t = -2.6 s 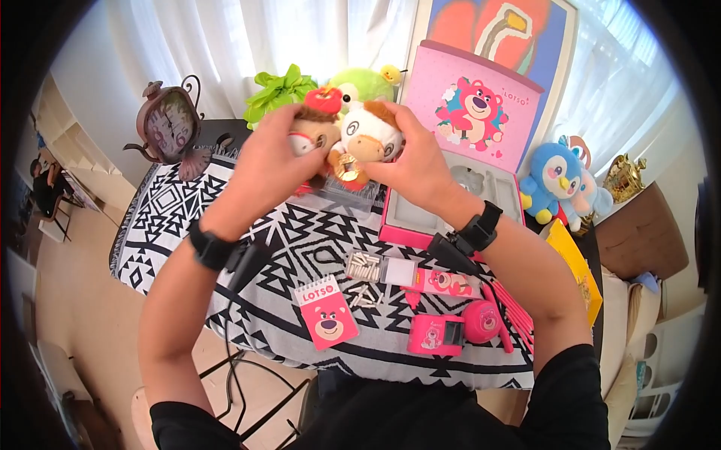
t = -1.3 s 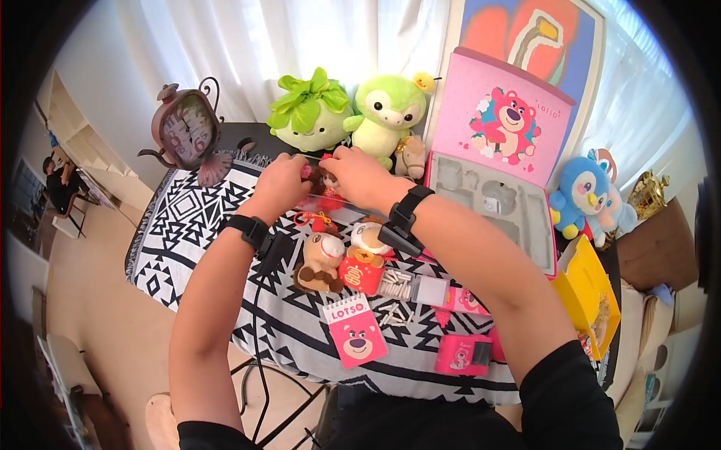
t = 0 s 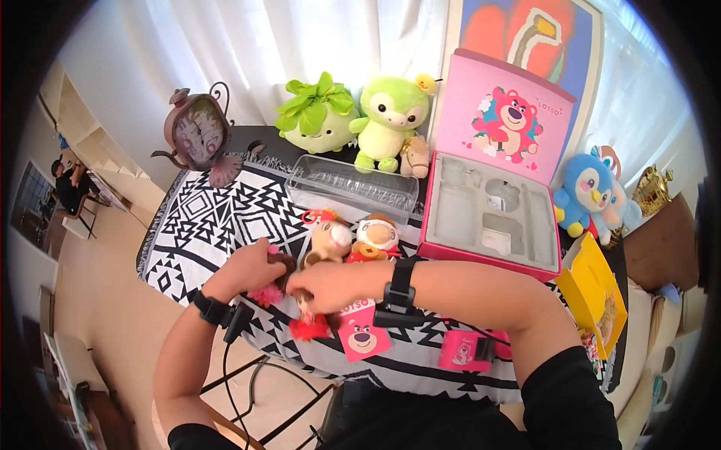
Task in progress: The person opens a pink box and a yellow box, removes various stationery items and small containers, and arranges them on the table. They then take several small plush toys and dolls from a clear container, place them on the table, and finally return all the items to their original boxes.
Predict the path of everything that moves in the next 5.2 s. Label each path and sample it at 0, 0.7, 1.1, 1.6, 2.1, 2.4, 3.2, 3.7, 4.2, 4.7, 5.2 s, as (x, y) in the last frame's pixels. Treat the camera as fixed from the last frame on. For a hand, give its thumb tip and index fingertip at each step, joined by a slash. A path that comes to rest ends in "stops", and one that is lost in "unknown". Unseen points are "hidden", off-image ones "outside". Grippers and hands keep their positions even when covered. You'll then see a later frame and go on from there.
brown horse plush with red hat: (327, 242) (342, 219) (347, 218) (322, 235) stops
small doll in pink dress: (270, 283) (280, 248) stops
small doll in red dress: (308, 315) (312, 282) stops
pink boxy pencil sharpener: (466, 351) (466, 351) (466, 351) (466, 351) (466, 351) (466, 351) (480, 350) (526, 277) (513, 238) stops
round pink mini desk vacuum: (504, 345) (504, 345) (504, 345) (504, 345) (504, 345) (504, 345) (504, 345) (504, 345) (504, 345) (505, 337) (508, 186)
left hand: (280, 266)/(262, 254) (284, 236)/(268, 217) (353, 235)/(349, 200) (347, 206)/(344, 178) (363, 191)/(354, 183) (448, 325)/(456, 292) (465, 370)/(487, 328) (513, 295)/(535, 239) (497, 253)/(505, 220) (489, 274)/(495, 244) (494, 233)/(497, 214)
right hand: (307, 308)/(293, 293) (355, 277)/(336, 259) (432, 306)/(427, 294) (506, 333)/(503, 316) (542, 347)/(545, 336) (527, 364)/(538, 331) (500, 364)/(504, 321) (523, 297)/(537, 254) (515, 258)/(520, 242) (507, 358)/(503, 323) (503, 205)/(510, 164)

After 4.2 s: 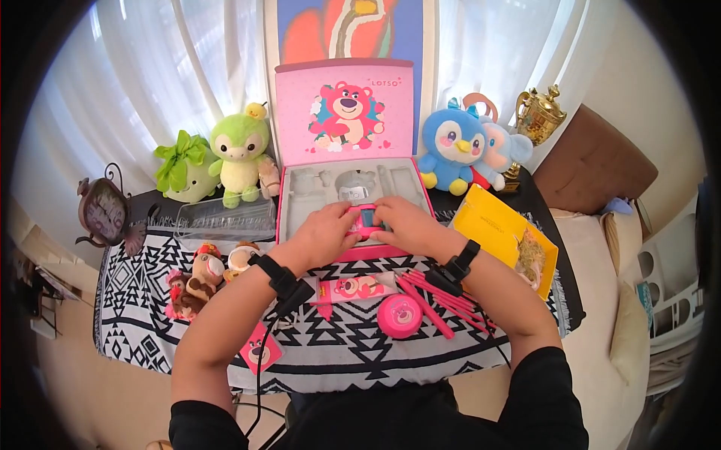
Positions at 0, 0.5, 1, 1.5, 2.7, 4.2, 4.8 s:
round pink mini desk vacuum: (399, 315) (392, 317) (352, 174) (353, 186) stops
pink electric eraser pen: (426, 307) (426, 307) (426, 307) (426, 307) (423, 258) (388, 201) (388, 201)
left hand: (357, 240)/(356, 207) (354, 262)/(352, 233) (339, 223)/(341, 204) (336, 212)/(343, 191) (394, 252)/(407, 218) (329, 321)/(319, 313) (318, 320)/(314, 317)
right hand: (378, 239)/(378, 222) (403, 338)/(382, 305) (351, 193)/(349, 153) (361, 202)/(361, 186) (434, 281)/(433, 253) (343, 323)/(344, 313) (330, 331)/(328, 313)

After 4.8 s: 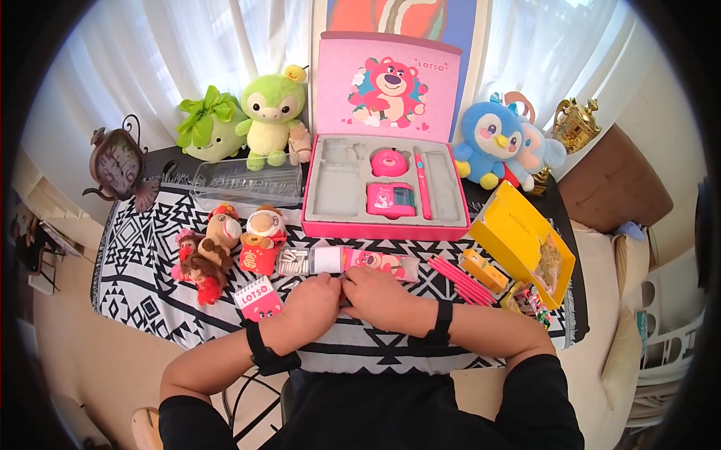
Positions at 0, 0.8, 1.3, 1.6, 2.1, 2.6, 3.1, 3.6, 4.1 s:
small strawberry-topped pink eraser: hidden (342, 283) (355, 148) stops
small clear hinged case of eraser refills: (310, 261) (310, 261) (310, 261) (310, 261) (310, 261) (310, 261) (300, 261) (316, 268) (361, 291)
left hand: (337, 297)/(332, 293) (335, 293)/(336, 289) (324, 246)/(332, 214) (321, 250)/(332, 215) (321, 253)/(333, 214) (286, 273)/(290, 269) (282, 291)/(281, 285) (277, 293)/(278, 284) (288, 298)/(286, 291)
right hand: (347, 310)/(348, 290) (357, 303)/(350, 293) (367, 157)/(363, 155) (365, 153)/(363, 153) (368, 157)/(369, 157) (366, 280)/(365, 275) (329, 281)/(318, 253) (340, 286)/(326, 254) (390, 313)/(380, 282)

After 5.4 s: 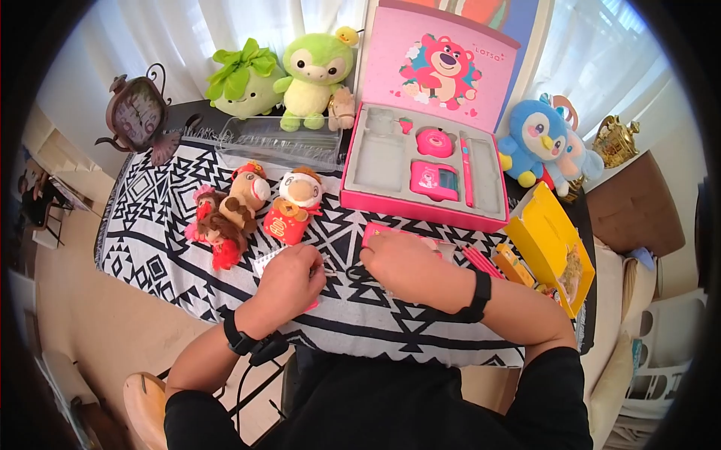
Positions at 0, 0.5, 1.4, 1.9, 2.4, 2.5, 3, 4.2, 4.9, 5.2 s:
small white eraser refills: (328, 266) (328, 266) (328, 266) (327, 268) (321, 261) (331, 263) (387, 270) hidden (320, 253) (352, 262)
left hand: (319, 272)/(315, 266) (398, 290)/(397, 283) (392, 288)/(393, 283) (313, 264)/(316, 257) (313, 264)/(315, 256) (313, 264)/(315, 256) (372, 279)/(373, 272) (350, 277)/(351, 271) (311, 272)/(310, 266) (334, 275)/(337, 266)
right hand: (385, 269)/(376, 262) (427, 285)/(426, 277) (404, 286)/(407, 284) (385, 285)/(385, 279) (338, 269)/(337, 265) (339, 267)/(338, 264) (400, 270)/(392, 262) (392, 279)/(394, 275) (339, 256)/(335, 252) (402, 257)/(394, 247)

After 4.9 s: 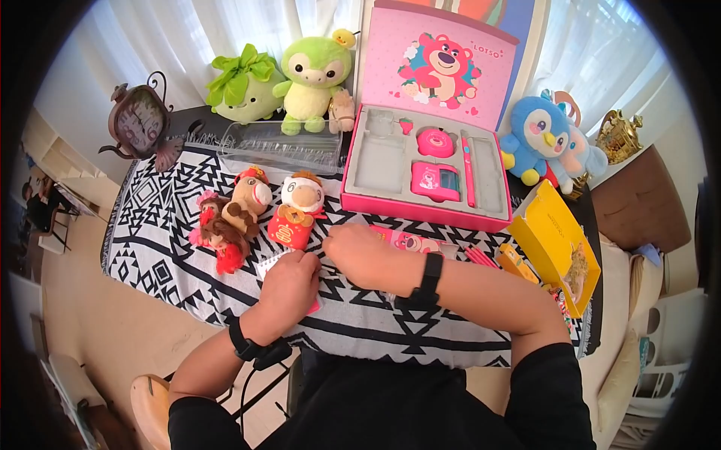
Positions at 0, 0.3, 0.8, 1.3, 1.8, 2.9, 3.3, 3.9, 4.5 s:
small white eraser refills: (321, 256) (352, 265) (407, 278) (411, 278) (404, 280) (402, 281) (401, 282) (404, 269) (402, 287)
left hand: (313, 275)/(313, 269) (335, 278)/(338, 269) (396, 285)/(395, 279) (398, 282)/(397, 277) (394, 282)/(393, 277) (327, 279)/(327, 273) (330, 282)/(328, 277) (397, 280)/(393, 278) (397, 293)/(395, 288)
right hand: (341, 259)/(337, 255) (403, 259)/(395, 249) (426, 287)/(421, 276) (422, 288)/(423, 280) (411, 291)/(410, 287) (418, 277)/(417, 272) (409, 285)/(407, 279) (414, 269)/(412, 265) (407, 295)/(409, 289)

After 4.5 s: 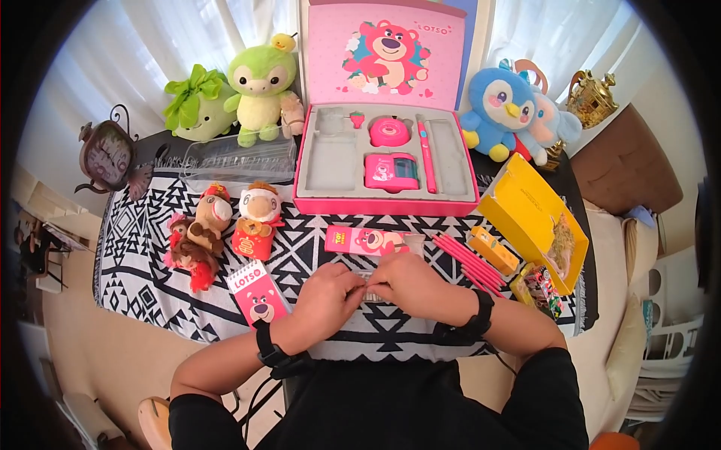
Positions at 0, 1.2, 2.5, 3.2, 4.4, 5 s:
small clear hinged case of eraser refills: (372, 290) (372, 290) (387, 285) (365, 293) (407, 247) (423, 259)
left hand: (362, 292)/(360, 287) (360, 293)/(357, 289) (349, 295)/(349, 271) (322, 289)/(322, 278) (394, 324)/(401, 266) (384, 289)/(390, 254)
right hand: (373, 293)/(375, 286) (378, 283)/(382, 280) (419, 289)/(421, 267) (366, 298)/(364, 277) (401, 230)/(393, 233) (424, 238)/(412, 226)

